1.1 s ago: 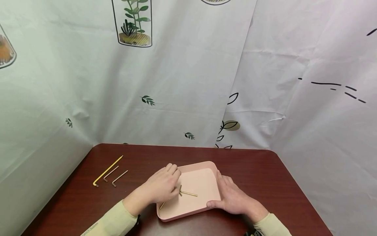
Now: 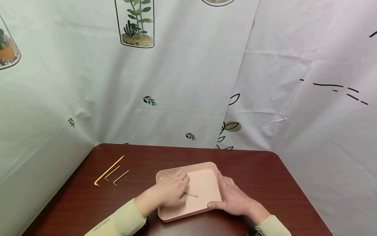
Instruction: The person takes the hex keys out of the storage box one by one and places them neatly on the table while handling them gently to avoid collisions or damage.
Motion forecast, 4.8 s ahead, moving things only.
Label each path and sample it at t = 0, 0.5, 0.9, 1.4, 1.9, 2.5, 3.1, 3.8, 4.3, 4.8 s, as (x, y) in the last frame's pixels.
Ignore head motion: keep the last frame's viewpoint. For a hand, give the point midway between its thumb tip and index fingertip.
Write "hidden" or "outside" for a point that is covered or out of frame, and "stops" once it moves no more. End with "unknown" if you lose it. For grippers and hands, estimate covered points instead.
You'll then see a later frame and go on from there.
gold hex key: (188, 194) (188, 194) (188, 194) (188, 194) (193, 195) (194, 194) (195, 193) hidden hidden (193, 187)
left hand: (182, 193) (184, 195) (185, 197) (185, 197) (188, 197) (189, 196) (191, 196) (189, 195) (188, 193) (189, 189)

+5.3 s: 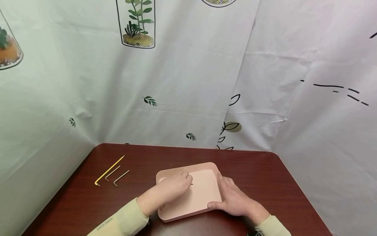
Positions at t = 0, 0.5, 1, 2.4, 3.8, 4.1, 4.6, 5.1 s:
gold hex key: (190, 184) (186, 183) (181, 180) (164, 169) (150, 169) (147, 170) (144, 171) (141, 172)
left hand: (184, 187) (181, 185) (176, 181) (155, 174) (142, 174) (139, 175) (137, 175) (135, 175)

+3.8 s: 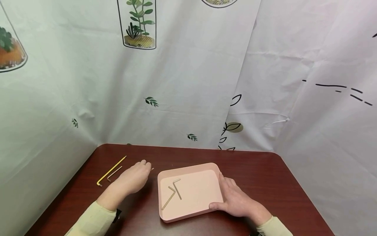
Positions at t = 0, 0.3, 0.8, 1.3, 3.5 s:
gold hex key: (151, 169) (149, 171) (145, 172) (143, 172) hidden
left hand: (143, 174) (141, 175) (138, 176) (136, 176) (125, 177)

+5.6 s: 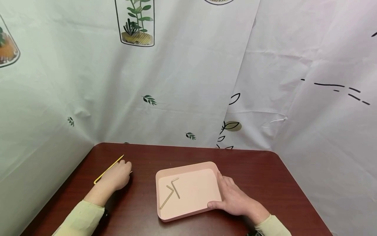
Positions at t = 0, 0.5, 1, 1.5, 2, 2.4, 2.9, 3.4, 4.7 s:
left hand: (123, 174) (131, 171) (136, 171) (142, 173) (147, 175) (151, 176) (157, 178) (160, 180) (169, 189)

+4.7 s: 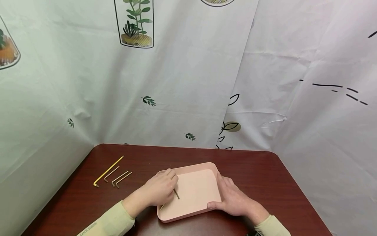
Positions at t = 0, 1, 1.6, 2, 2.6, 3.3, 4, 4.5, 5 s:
bronze-toned hex key: (176, 192) (177, 195) (179, 195) (180, 194) (182, 193) (183, 189) (181, 181) (174, 173) (167, 169)
left hand: (169, 190) (171, 194) (174, 195) (175, 194) (178, 195) (178, 192) (175, 184) (168, 180) (158, 173)

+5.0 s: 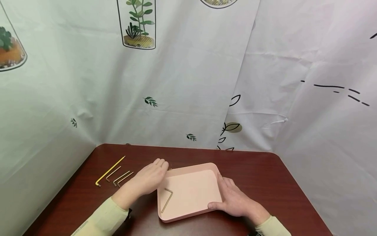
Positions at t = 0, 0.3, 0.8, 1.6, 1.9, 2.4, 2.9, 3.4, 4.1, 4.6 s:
bronze-toned hex key: (168, 169) (163, 168) (157, 168) (152, 168) (151, 170) (148, 172) (144, 173) (142, 173) (139, 174) (139, 174)
left hand: (159, 173) (153, 172) (147, 173) (143, 173) (142, 174) (139, 176) (136, 178) (134, 176) stops

